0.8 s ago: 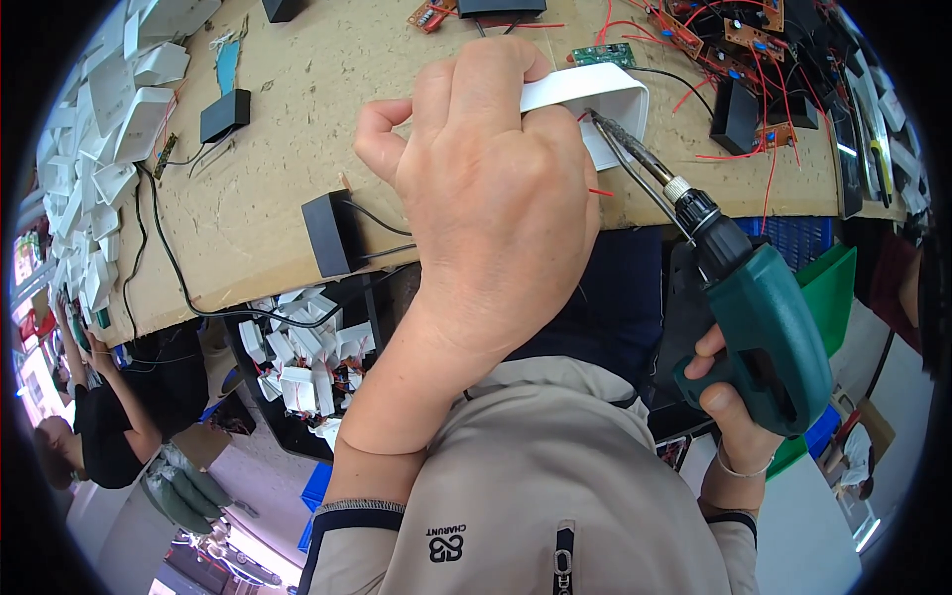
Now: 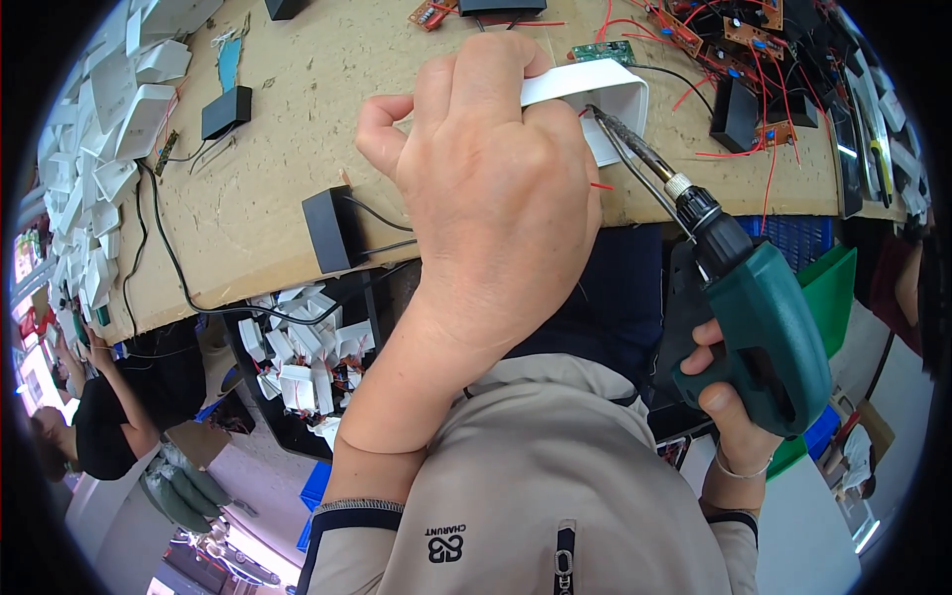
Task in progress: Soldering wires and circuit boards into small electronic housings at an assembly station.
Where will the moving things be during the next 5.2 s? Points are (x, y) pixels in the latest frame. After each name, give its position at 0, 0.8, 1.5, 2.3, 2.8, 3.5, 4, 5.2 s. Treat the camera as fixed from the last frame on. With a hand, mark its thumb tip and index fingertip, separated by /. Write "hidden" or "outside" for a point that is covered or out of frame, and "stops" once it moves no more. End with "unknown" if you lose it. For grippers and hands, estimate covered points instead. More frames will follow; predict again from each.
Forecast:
green soldering gun: (751, 312) (752, 314) (817, 313) (729, 176) (708, 195) (707, 184) (706, 182) (758, 326)
white plastic housing: (585, 104) (585, 104) (586, 105) (556, 126) (531, 114) (549, 116) (550, 106) (564, 99)
thin red wire: (599, 186) (600, 185) (598, 186) (579, 233) (599, 150) (579, 132) (556, 99) (563, 94)
left hand: (553, 126)/(548, 128) (551, 127)/(547, 125) (554, 127)/(549, 122) (524, 230)/(538, 210) (549, 168)/(569, 150) (546, 155)/(550, 139) (539, 127)/(534, 112) (536, 109)/(533, 104)
right hand: (689, 395)/(725, 307) (697, 399)/(728, 301) (780, 402)/(764, 272) (756, 212)/(689, 108) (733, 248)/(664, 118) (737, 232)/(663, 112) (739, 237)/(663, 111) (699, 416)/(729, 303)

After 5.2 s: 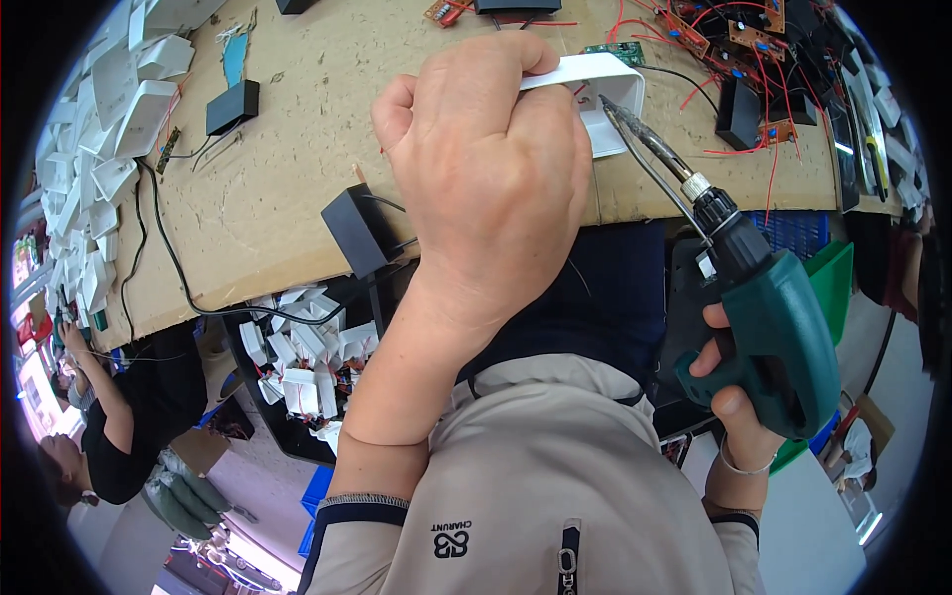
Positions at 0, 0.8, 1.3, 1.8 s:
green soldering gun: (766, 315) (771, 296) stops
right hand: (716, 402)/(736, 295) (711, 380)/(752, 272) (711, 382)/(754, 275) (703, 385)/(758, 276)

